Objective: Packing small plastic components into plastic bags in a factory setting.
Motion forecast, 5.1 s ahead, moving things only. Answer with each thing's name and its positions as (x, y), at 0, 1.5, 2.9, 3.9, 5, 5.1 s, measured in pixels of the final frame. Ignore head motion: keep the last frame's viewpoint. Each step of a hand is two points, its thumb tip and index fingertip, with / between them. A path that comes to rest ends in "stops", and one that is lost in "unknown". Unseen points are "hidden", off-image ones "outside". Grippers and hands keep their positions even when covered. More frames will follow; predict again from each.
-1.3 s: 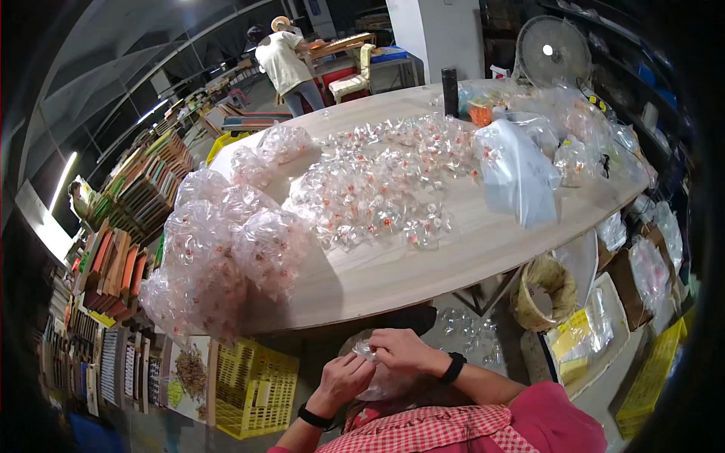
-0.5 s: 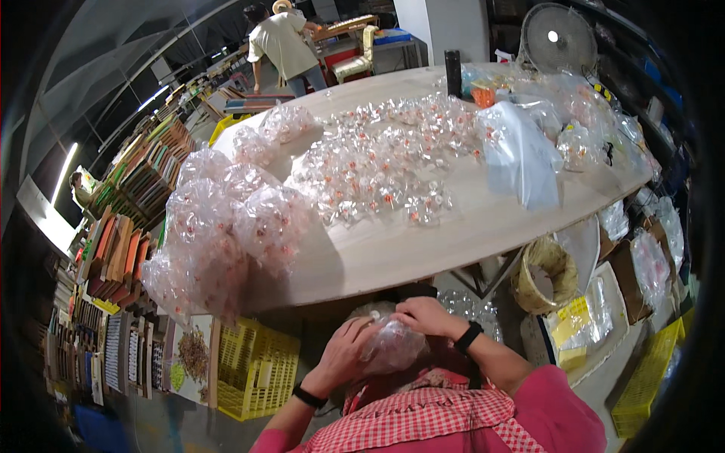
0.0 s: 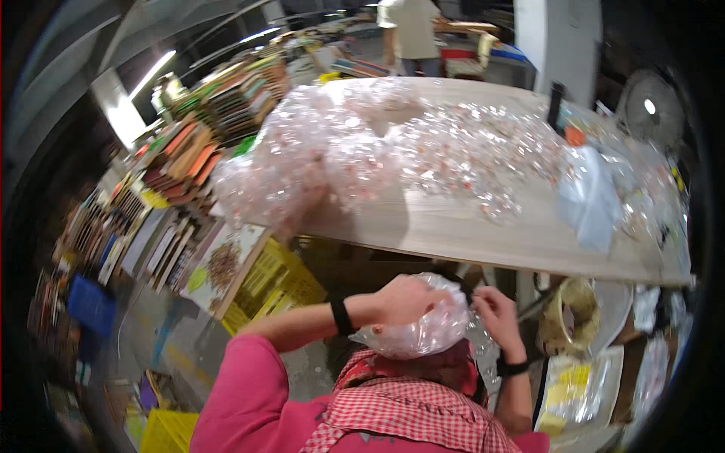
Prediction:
clear bag filled with wrapped components: (419, 323) (455, 116) (401, 101) (424, 98) stops
left hand: (428, 309)/(447, 300) (448, 83)/(450, 78) (380, 116)/(373, 112) (428, 146)/(429, 138) (438, 148)/(440, 153) (433, 141)/(433, 145)
right hand: (477, 301)/(475, 296) (529, 251)/(530, 242) (530, 248)/(531, 241) (524, 246)/(527, 236) (523, 238)/(526, 231) (523, 240)/(527, 233)

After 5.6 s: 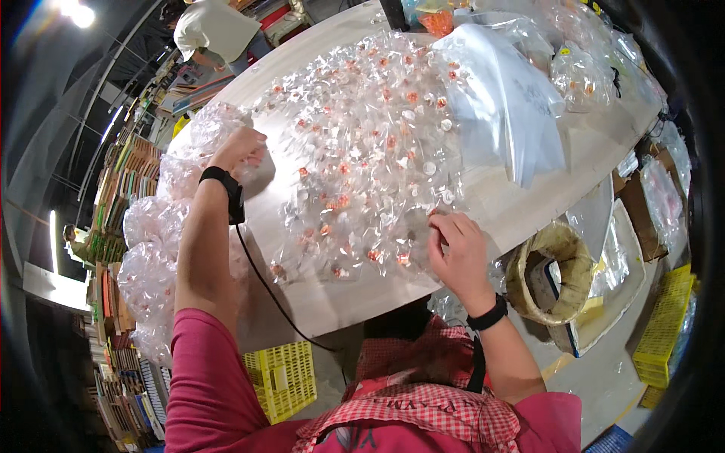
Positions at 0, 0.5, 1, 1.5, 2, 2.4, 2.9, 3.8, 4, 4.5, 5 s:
empty clear plastic bag: hidden hidden hidden hidden hidden hidden hidden hidden hidden (477, 95) (492, 76)
small wrapped plastic component: hidden hidden hidden hidden (249, 108) (260, 100) (211, 44) hidden hidden hidden hidden
left hand: (250, 157)/(255, 153) (270, 163)/(257, 143) (243, 147)/(241, 146) (241, 119)/(236, 115) (255, 106)/(246, 116) (267, 101)/(262, 105) (194, 25)/(197, 24) (320, 345)/(290, 306) (335, 268)/(298, 227) (326, 255)/(310, 225) (332, 295)/(331, 288)
right hand: (428, 236)/(425, 222) (426, 239)/(423, 227) (428, 238)/(424, 226) (434, 250)/(429, 237) (438, 245)/(431, 235) (436, 244)/(431, 234) (432, 225)/(428, 213) (412, 262)/(406, 226) (388, 251)/(370, 215) (441, 172)/(435, 135) (503, 128)/(515, 121)

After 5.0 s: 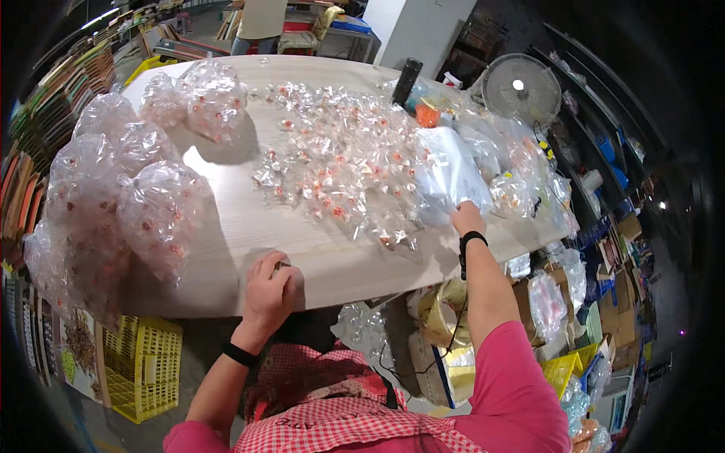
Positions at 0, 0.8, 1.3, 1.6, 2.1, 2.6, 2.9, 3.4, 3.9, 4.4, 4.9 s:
empty clear plastic bag: (455, 176) (479, 160) (460, 177) (457, 180) (468, 176) (498, 158) (526, 135) (550, 184) (512, 412) (501, 373) (483, 358)
left hand: (288, 280)/(290, 273) (287, 283)/(289, 276) (286, 280)/(288, 275) (283, 281)/(287, 276) (280, 281)/(284, 276) (283, 282)/(286, 276) (284, 280)/(287, 275) (315, 284)/(313, 260) (502, 390)/(543, 314) (481, 313)/(472, 321) (482, 345)/(470, 329)
right hand: (445, 212)/(455, 211) (511, 155)/(515, 158) (472, 191)/(475, 181) (455, 193)/(457, 193) (492, 156)/(494, 157) (540, 129)/(541, 130) (571, 108)/(572, 109) (601, 146)/(594, 143) (508, 370)/(496, 367) (501, 348)/(488, 344) (485, 355)/(479, 338)

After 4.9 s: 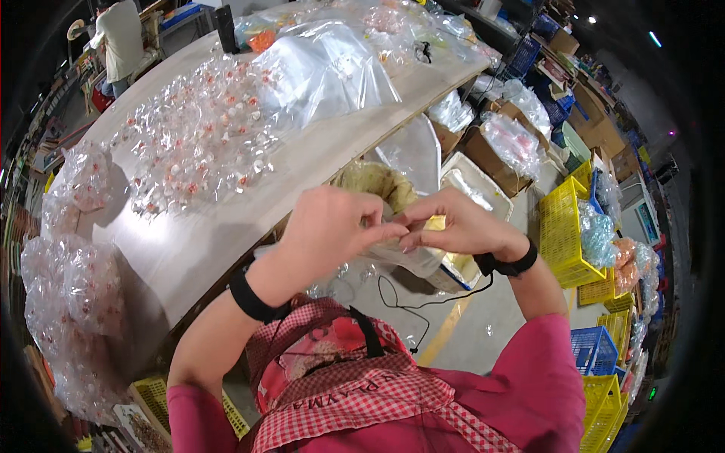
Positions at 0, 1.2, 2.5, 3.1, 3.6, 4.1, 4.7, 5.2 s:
empty clear plastic bag: (379, 258) (378, 284) (399, 269) (401, 262) (403, 266) (381, 267) (378, 253) (353, 254)
left hand: (394, 235)/(367, 224) (367, 315)/(373, 309) (386, 255)/(377, 264) (386, 255)/(375, 260) (385, 254)/(375, 260) (350, 241)/(342, 244) (332, 226)/(334, 210) (346, 218)/(344, 199)
right hand: (408, 246)/(391, 227) (422, 262)/(422, 253) (406, 244)/(407, 248) (411, 244)/(411, 244) (408, 243)/(408, 241) (417, 222)/(418, 213) (428, 182)/(415, 183) (411, 187)/(410, 186)

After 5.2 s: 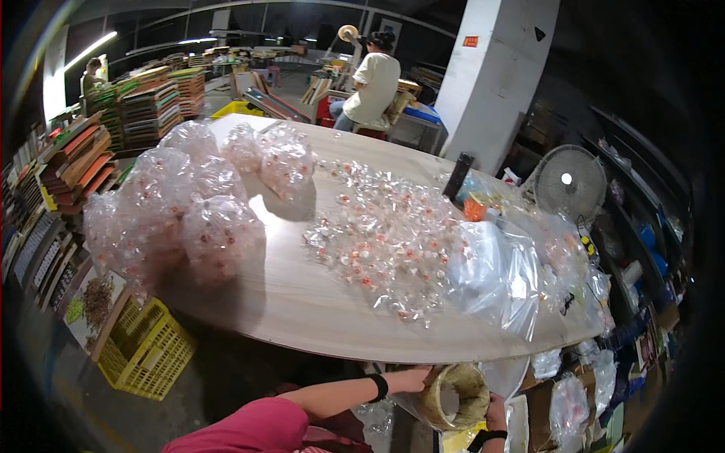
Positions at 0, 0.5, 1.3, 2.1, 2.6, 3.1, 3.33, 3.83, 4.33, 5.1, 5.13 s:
empty clear plastic bag: (397, 410) (394, 417) (384, 400) stops
small wrapped plastic component: hidden hidden hidden hidden (412, 287) (422, 309) (459, 354) hidden hidden hidden hidden
small wrapped plastic component: hidden hidden hidden hidden hidden hidden hidden hidden (373, 311) (389, 311) (400, 316)
left hand: (423, 385)/(432, 373) (429, 384)/(424, 383) (407, 331)/(414, 319) (372, 301)/(380, 281) (362, 313)/(373, 296) (359, 315)/(373, 298) (356, 318)/(370, 300) (334, 322)/(357, 302) (351, 318)/(357, 294) (346, 321)/(355, 298) (347, 323)/(357, 299)
right hand: (477, 399)/(476, 398) (468, 371)/(465, 368) (492, 402)/(499, 392) (395, 311)/(408, 301) (418, 293)/(420, 276) (421, 311)/(424, 305) (454, 354)/(459, 347) (439, 361)/(457, 343) (371, 323)/(375, 305) (386, 317)/(395, 305) (395, 322)/(404, 311)

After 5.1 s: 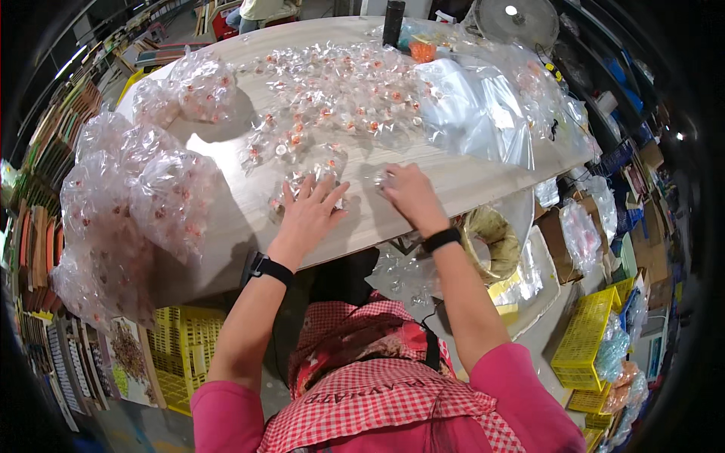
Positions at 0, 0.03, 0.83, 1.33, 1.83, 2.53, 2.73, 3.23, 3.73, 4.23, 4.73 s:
small wrapped plastic component: hidden hidden hidden hidden hidden (335, 200) (337, 202) (345, 200) (508, 217) hidden hidden
left hand: (342, 210)/(340, 182) (345, 213)/(343, 183) (329, 220)/(319, 184) (324, 226)/(314, 203) (323, 225)/(310, 194) (314, 223)/(311, 200) (315, 223)/(316, 202) (315, 223)/(317, 202) (265, 227)/(260, 189) (315, 219)/(307, 202) (314, 224)/(304, 211)
right hand: (381, 188)/(385, 171) (393, 189)/(397, 174) (359, 214)/(361, 155) (367, 182)/(353, 165) (345, 162)/(328, 153) (347, 208)/(338, 191) (340, 208)/(331, 189) (355, 209)/(355, 198) (502, 225)/(508, 225) (428, 156)/(431, 127) (383, 134)/(391, 112)

